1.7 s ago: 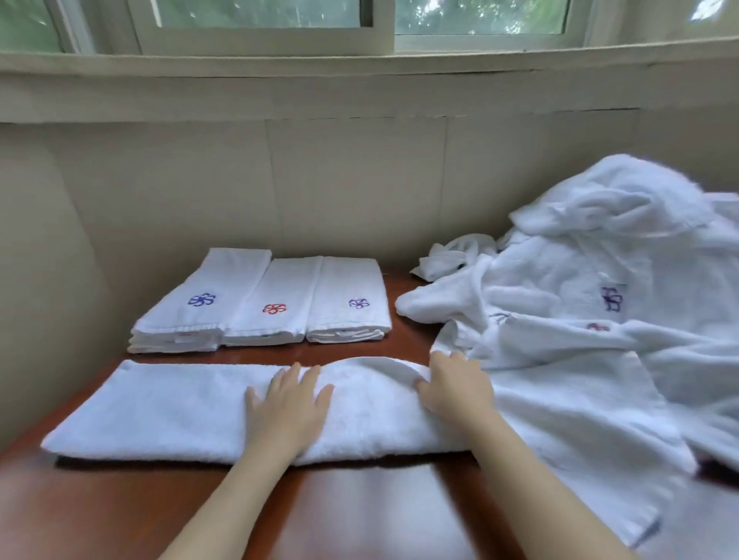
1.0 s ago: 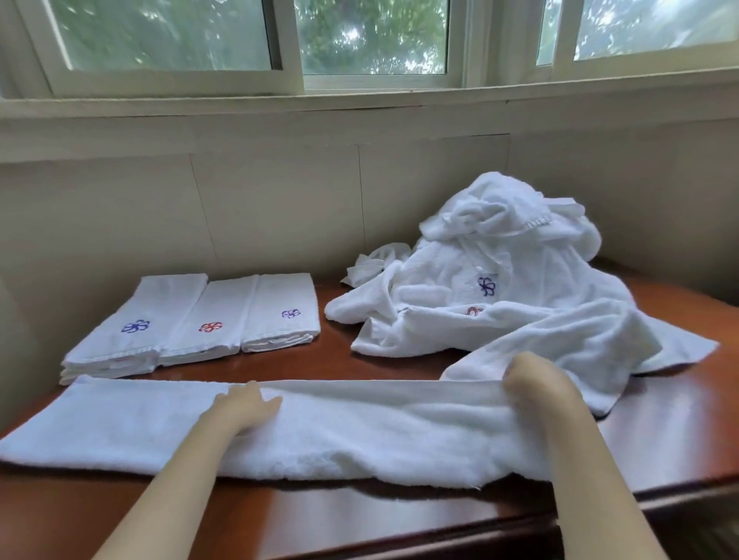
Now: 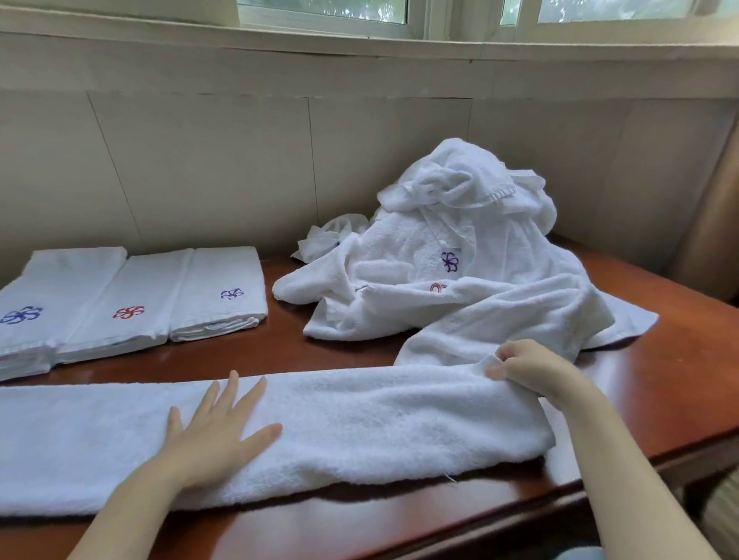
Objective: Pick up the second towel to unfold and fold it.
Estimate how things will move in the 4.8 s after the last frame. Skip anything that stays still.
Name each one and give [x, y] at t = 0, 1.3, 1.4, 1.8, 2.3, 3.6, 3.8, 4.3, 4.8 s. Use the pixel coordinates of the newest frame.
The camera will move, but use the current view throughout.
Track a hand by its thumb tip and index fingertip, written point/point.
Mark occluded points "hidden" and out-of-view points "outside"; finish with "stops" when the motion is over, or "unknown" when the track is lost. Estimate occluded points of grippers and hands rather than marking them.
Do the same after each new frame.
white towel with red flower: [271, 433] [248, 432] [248, 435] [260, 432] [272, 430] [296, 435] [320, 436] [357, 386] [391, 402]
left hand: [277, 420]/[261, 374] [351, 464]/[324, 384] [374, 483]/[353, 391] [363, 475]/[352, 400] [249, 409]/[253, 378] [33, 370]/[21, 349] [190, 383]/[192, 377] [207, 396]/[211, 380] [289, 404]/[243, 364]
right hand: [487, 376]/[505, 371] [408, 360]/[395, 340] [352, 384]/[351, 360] [353, 382]/[364, 362] [301, 411]/[303, 372] [212, 340]/[195, 370] [280, 324]/[257, 363] [455, 334]/[453, 337] [520, 357]/[539, 370]

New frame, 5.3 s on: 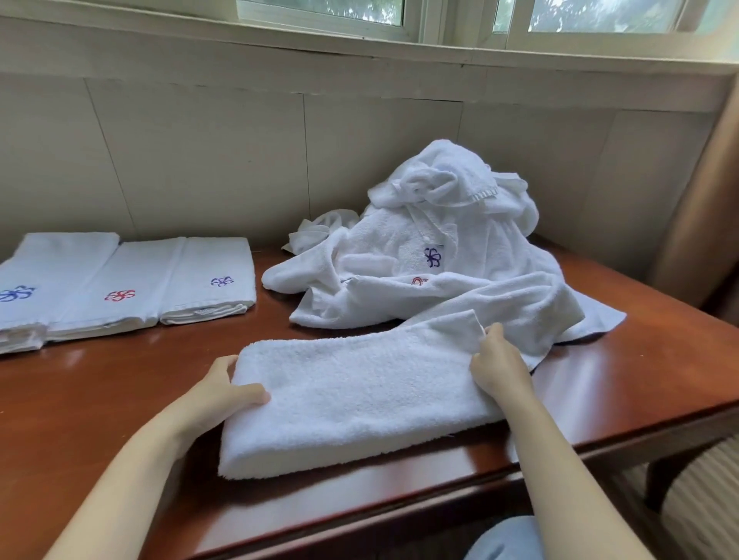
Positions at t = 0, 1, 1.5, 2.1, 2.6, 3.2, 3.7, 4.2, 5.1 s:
white towel with red flower: [364, 393] [276, 377] [259, 390] [234, 327] [244, 395] [209, 415] [206, 415] [215, 415] [196, 420]
left hand: [273, 395]/[250, 362] [152, 362]/[147, 353] [120, 389]/[102, 360] [55, 322]/[98, 344] [150, 405]/[117, 426] [119, 414]/[89, 430] [129, 438]/[125, 417] [112, 431]/[88, 454] [139, 451]/[177, 379]
right hand: [490, 359]/[489, 345] [402, 349]/[404, 334] [142, 470]/[166, 367] [299, 301]/[306, 299] [339, 347]/[352, 340] [324, 318]/[328, 330] [314, 314]/[321, 327] [329, 320]/[333, 329] [261, 379]/[249, 322]

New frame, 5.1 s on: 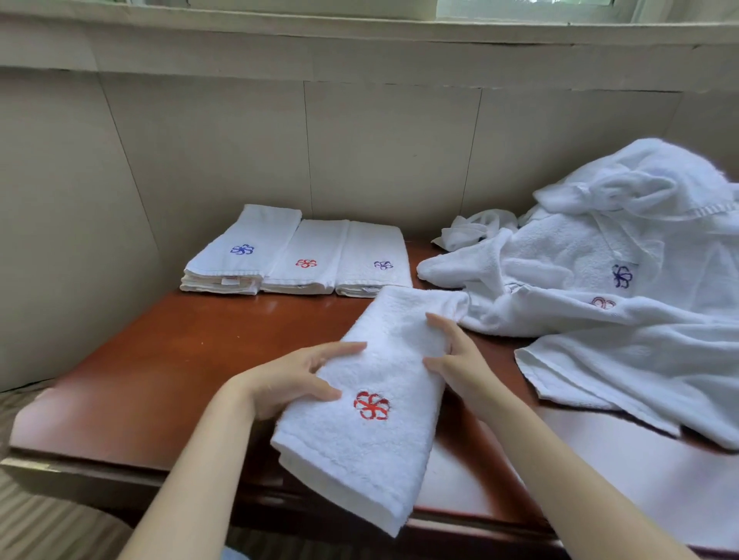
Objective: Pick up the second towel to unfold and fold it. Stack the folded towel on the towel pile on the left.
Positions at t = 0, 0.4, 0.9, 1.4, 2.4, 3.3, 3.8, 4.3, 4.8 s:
white towel with red flower: [379, 387] [319, 225] [316, 248] stops
white towel with red flower: [652, 358] [652, 358] [652, 358] [652, 358] outside [468, 377] [394, 341] [381, 162] [384, 412]
left hand: [341, 399]/[370, 347] [287, 223]/[288, 193] [279, 257]/[278, 244] [274, 271]/[285, 256] [565, 398]/[575, 391] [380, 431]/[386, 404] [237, 328]/[247, 317] [144, 37]/[166, 20] [213, 426]/[209, 429]
right hand: [428, 365]/[424, 310] [368, 199]/[355, 152] [343, 243]/[350, 227] [312, 257]/[319, 247] [660, 404]/[655, 384] [489, 437]/[490, 392] [510, 360]/[497, 332] [597, 117]/[572, 59] [568, 399]/[549, 399]

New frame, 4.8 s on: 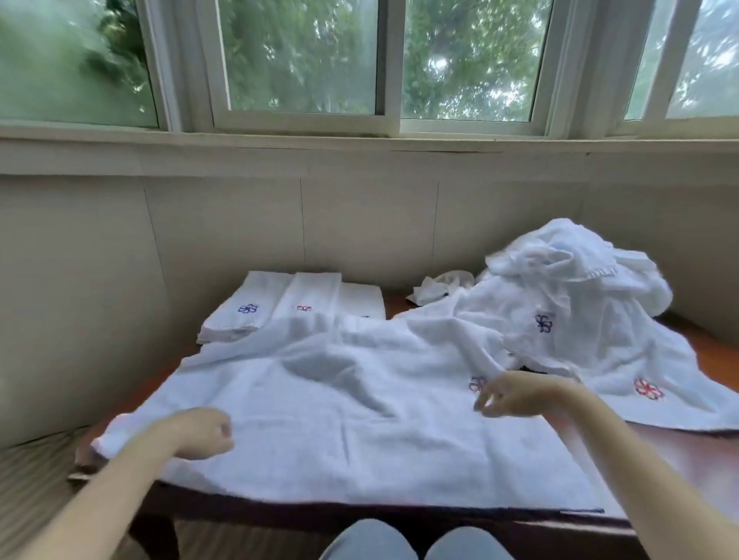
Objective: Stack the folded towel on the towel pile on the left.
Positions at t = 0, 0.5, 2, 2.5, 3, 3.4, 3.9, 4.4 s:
white towel with red flower: [346, 410] [352, 441] [351, 431] [351, 441] [373, 434] [378, 425] [371, 433] [361, 434]
left hand: [230, 440]/[226, 444] [279, 407]/[270, 425] [177, 410]/[191, 398] [326, 400]/[332, 393] [461, 375]/[460, 369] [495, 414]/[492, 399] [484, 420]/[469, 389] [471, 413]/[461, 388]
right hand: [483, 411]/[473, 413] [487, 417]/[487, 428] [459, 404]/[453, 393] [500, 424]/[489, 417] [511, 404]/[497, 397] [526, 390]/[528, 389] [554, 379]/[536, 349] [508, 379]/[517, 376]

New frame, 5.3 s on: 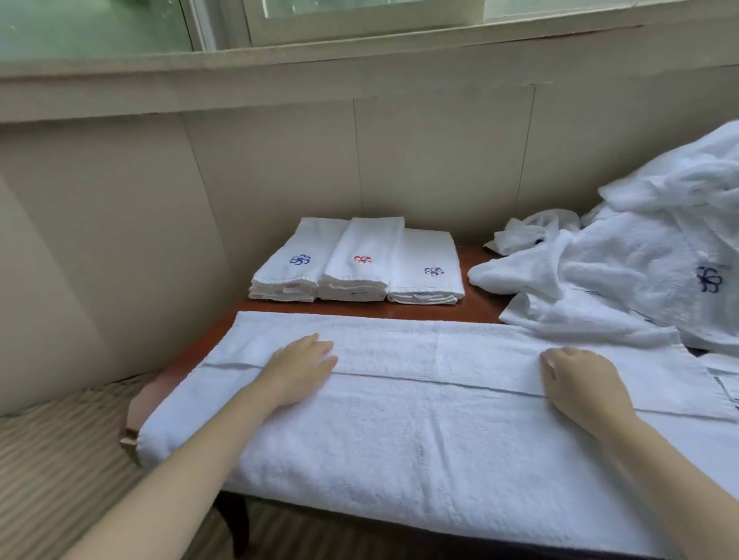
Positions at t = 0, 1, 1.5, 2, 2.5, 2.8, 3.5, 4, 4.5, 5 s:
white towel with red flower: [433, 416] [389, 351] [414, 357] [425, 362] [466, 395] [469, 394] [457, 390] [459, 390] [445, 387] [450, 389]
left hand: [335, 356]/[333, 340] [215, 306]/[218, 316] [240, 312]/[223, 318] [206, 347]/[208, 319] [494, 352]/[493, 347] [472, 355]/[468, 340] [429, 345]/[399, 324] [266, 340]/[238, 336] [330, 323]/[321, 307] [262, 335]/[217, 347]
right hand: [553, 363]/[557, 375] [480, 301]/[479, 307] [470, 322]/[494, 326] [538, 331]/[564, 334] outside/[727, 430] outside [524, 381]/[527, 370] [484, 372]/[473, 342] [395, 385]/[400, 349] [402, 370]/[409, 342]

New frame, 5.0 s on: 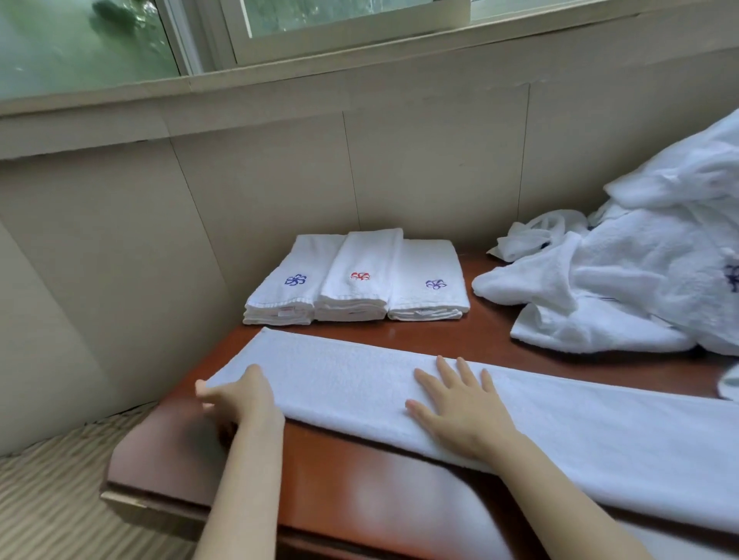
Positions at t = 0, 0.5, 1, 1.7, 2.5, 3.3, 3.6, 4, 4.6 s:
white towel with red flower: [462, 416] [585, 436] [595, 433] [656, 447] [634, 441] [548, 331] [580, 382] [566, 393] [587, 428]
left hand: [256, 366]/[209, 381] [504, 429]/[528, 388] [516, 410]/[504, 372] [517, 386]/[462, 358] [500, 391]/[475, 390] [416, 283]/[406, 272] [451, 362]/[414, 358] [457, 391]/[432, 404] [455, 393]/[439, 409]
right hand: [408, 398]/[414, 365] [659, 356]/[586, 376] [706, 405]/[699, 399] outside outside [684, 304]/[673, 297] outside [736, 407]/outside outside

